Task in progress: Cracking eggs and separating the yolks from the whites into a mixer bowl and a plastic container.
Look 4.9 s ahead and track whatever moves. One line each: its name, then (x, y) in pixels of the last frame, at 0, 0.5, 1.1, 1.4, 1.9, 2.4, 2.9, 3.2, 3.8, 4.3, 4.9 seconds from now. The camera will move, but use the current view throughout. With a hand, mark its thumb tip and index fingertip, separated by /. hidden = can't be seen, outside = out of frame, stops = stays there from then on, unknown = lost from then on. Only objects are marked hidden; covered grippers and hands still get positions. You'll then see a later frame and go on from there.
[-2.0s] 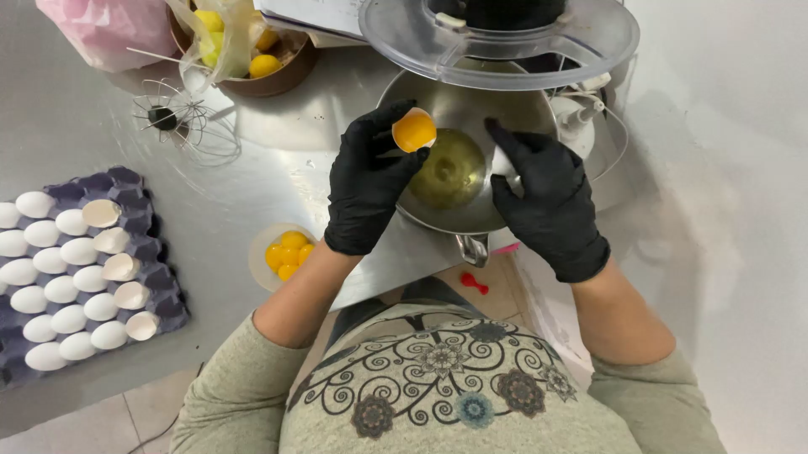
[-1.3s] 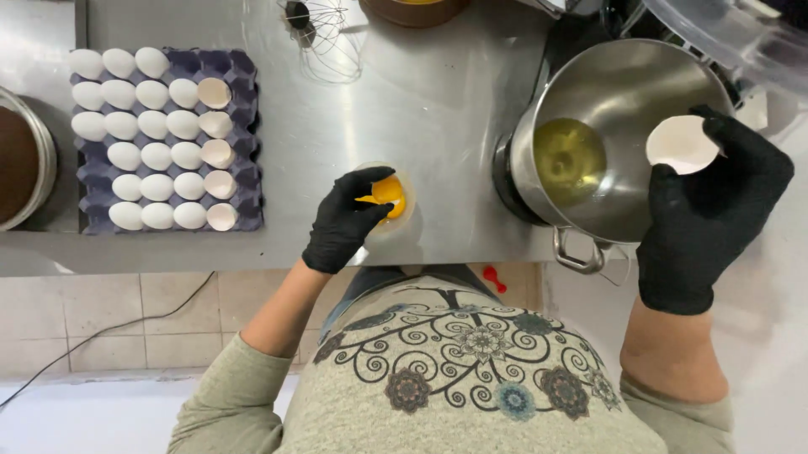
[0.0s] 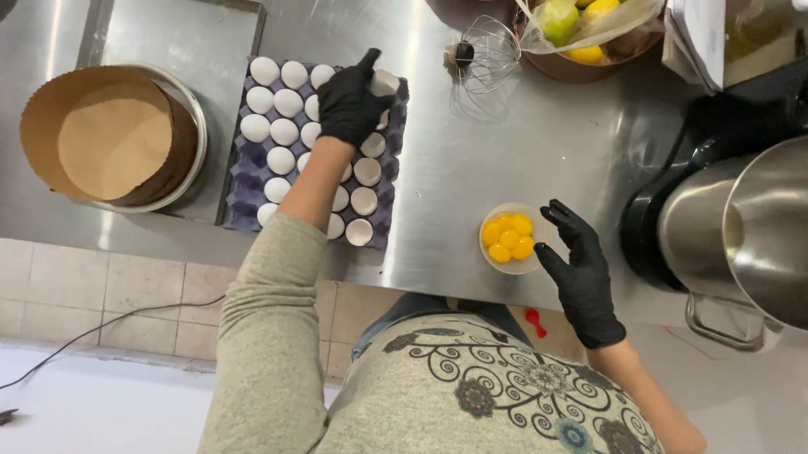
eggshell half with yolk: (383, 84) (381, 113) stops
empty white eggshell half: (384, 82) (381, 111) stops
white egg: (359, 117) (344, 104) (648, 209) outside outside outside outside outside outside outside outside
left hand: (393, 96)/(377, 50) (342, 110)/(344, 90) (506, 204)/(501, 149) (631, 265)/(608, 221) (649, 243)/(651, 205) (635, 237)/(638, 206) (723, 272)/(789, 233) (684, 245)/(691, 200) (675, 232)/(659, 190) (666, 229)/(665, 198) (690, 231)/(675, 203)
right hand: (538, 254)/(553, 214) (543, 253)/(553, 217) (543, 258)/(580, 209) (621, 274)/(659, 235) (775, 295)/outside (780, 301)/outside (715, 267)/(773, 226) (683, 243)/(698, 215) (649, 233)/(681, 207) (667, 233)/(686, 211) (676, 223)/(699, 203)

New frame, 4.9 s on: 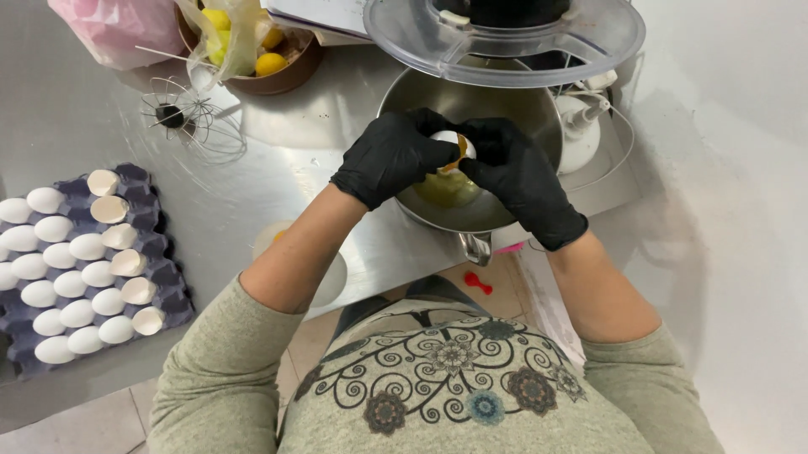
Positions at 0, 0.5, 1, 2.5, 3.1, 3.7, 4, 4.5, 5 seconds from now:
left hand: (461, 154)/(452, 133) (453, 150)/(443, 124) (442, 153)/(440, 119) (433, 154)/(423, 108) (446, 165)/(427, 101) (440, 166)/(457, 116) (438, 167)/(456, 120) (437, 177)/(442, 127) (437, 178)/(441, 129)
right hand: (452, 152)/(468, 124) (460, 168)/(468, 125) (470, 164)/(474, 120) (472, 162)/(477, 120) (464, 171)/(469, 126) (479, 171)/(488, 132) (484, 169)/(491, 131) (482, 172)/(485, 132) (482, 175)/(478, 136)

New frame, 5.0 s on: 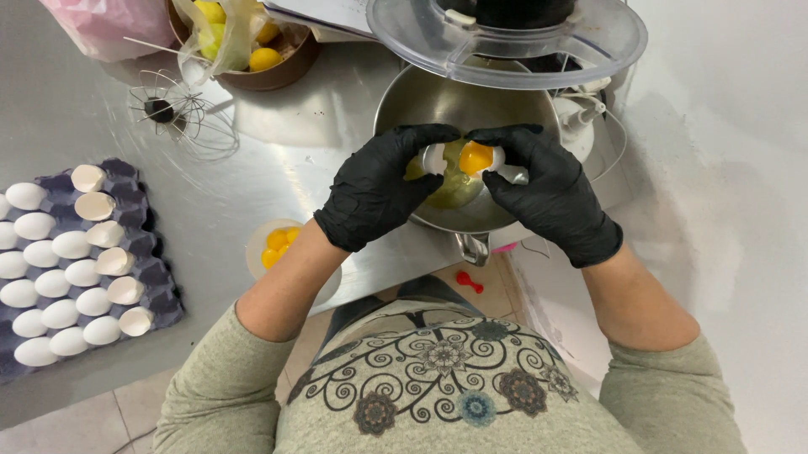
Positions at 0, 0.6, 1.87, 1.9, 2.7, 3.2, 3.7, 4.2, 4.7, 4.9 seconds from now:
white egg: (470, 158) (464, 166) (449, 170) (449, 169) (440, 153) (419, 123) (407, 120) (354, 157) (286, 243) (294, 244)
left hand: (443, 175)/(448, 127) (432, 193)/(446, 136) (441, 194)/(444, 149) (441, 193)/(443, 148) (456, 171)/(434, 122) (447, 140)/(412, 97) (445, 138)/(406, 93) (395, 171)/(357, 124) (325, 251)/(310, 215) (335, 251)/(340, 226)
right hand: (487, 174)/(485, 135) (490, 176)/(482, 140) (508, 188)/(482, 134) (508, 186)/(482, 132) (456, 201)/(464, 141) (467, 188)/(463, 143) (483, 169)/(476, 120) (489, 177)/(474, 130) (545, 158)/(544, 114) (532, 167)/(540, 115)

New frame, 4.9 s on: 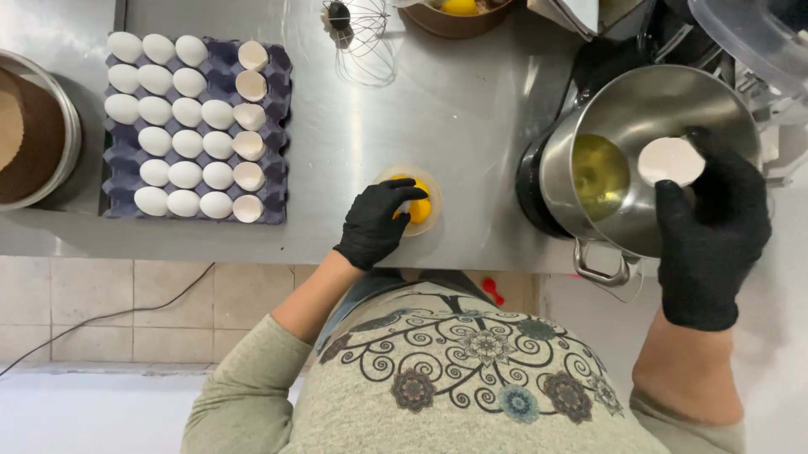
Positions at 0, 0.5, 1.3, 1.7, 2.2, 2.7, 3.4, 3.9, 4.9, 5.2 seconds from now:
white egg: (401, 195) (413, 195) (217, 58) stops
white egg: (217, 113) (217, 113) (217, 113) (232, 94) (320, 36) (669, 200) (715, 200) (709, 187) (607, 148) (602, 152)
left hand: (406, 216)/(421, 193) (431, 215)/(410, 170) (250, 77)/(234, 50) (263, 120)/(259, 94) (314, 117)/(302, 60) (556, 206)/(546, 152) (530, 182)/(535, 160) (570, 180)/(581, 147) (566, 169)/(555, 126) (566, 173)/(555, 129)
right hand: (663, 194)/(703, 144) (433, 207)/(438, 172) (495, 200)/(496, 164) (480, 185)/(484, 159) (465, 207)/(473, 167) (594, 214)/(639, 175) (662, 208)/(720, 181) (646, 198)/(707, 168) (550, 168)/(576, 134) (551, 173)/(572, 143)

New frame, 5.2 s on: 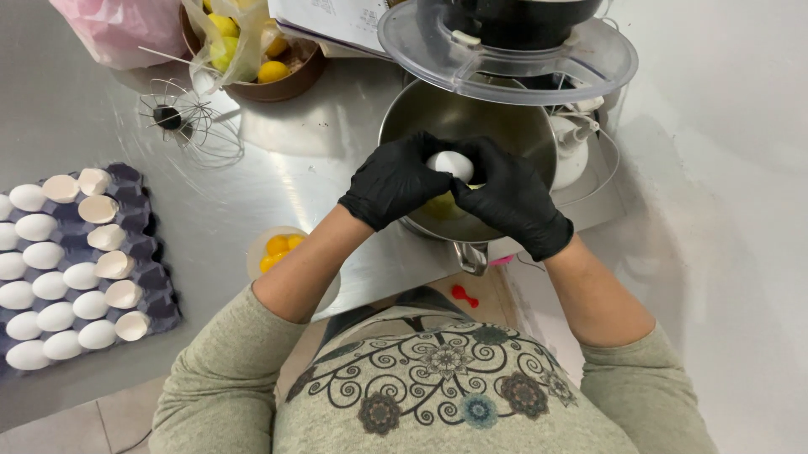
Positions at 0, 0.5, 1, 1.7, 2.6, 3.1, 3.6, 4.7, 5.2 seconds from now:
white egg: (449, 165) (456, 162) (465, 155) (463, 153) (476, 153) (466, 163) (464, 167) (450, 173) (442, 172)
left hand: (461, 178)/(445, 139) (466, 170)/(446, 147) (473, 167)/(446, 154) (472, 149)/(446, 153) (444, 166)/(441, 112) (461, 181)/(443, 137) (469, 185)/(438, 139) (454, 191)/(434, 141) (451, 192)/(431, 143)
right hand: (447, 182)/(457, 150) (462, 185)/(454, 146) (464, 185)/(465, 145) (450, 166)/(466, 137) (483, 167)/(490, 129) (480, 175)/(489, 133) (471, 179)/(480, 144) (485, 188)/(479, 141) (489, 190)/(468, 151)

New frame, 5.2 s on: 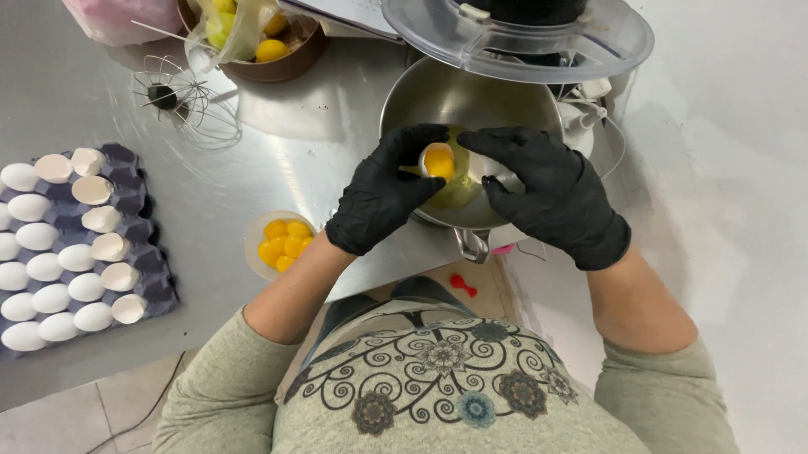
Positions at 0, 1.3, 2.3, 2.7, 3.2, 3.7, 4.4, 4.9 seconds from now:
white egg: (444, 161) (458, 171) (485, 163) (485, 164) (484, 163) (488, 160) (493, 152) (494, 149)
left hand: (454, 182)/(433, 132) (452, 183)/(438, 138) (440, 171)/(450, 125) (465, 188)/(470, 132) (460, 201)/(475, 138) (462, 205)/(475, 148) (468, 202)/(452, 124) (470, 211)/(477, 134)
right hand: (492, 180)/(472, 139) (478, 191)/(474, 151) (491, 176)/(497, 138) (497, 176)/(502, 139) (492, 174)/(500, 134) (492, 170)/(503, 133) (496, 165)/(514, 124) (496, 160)/(514, 121)

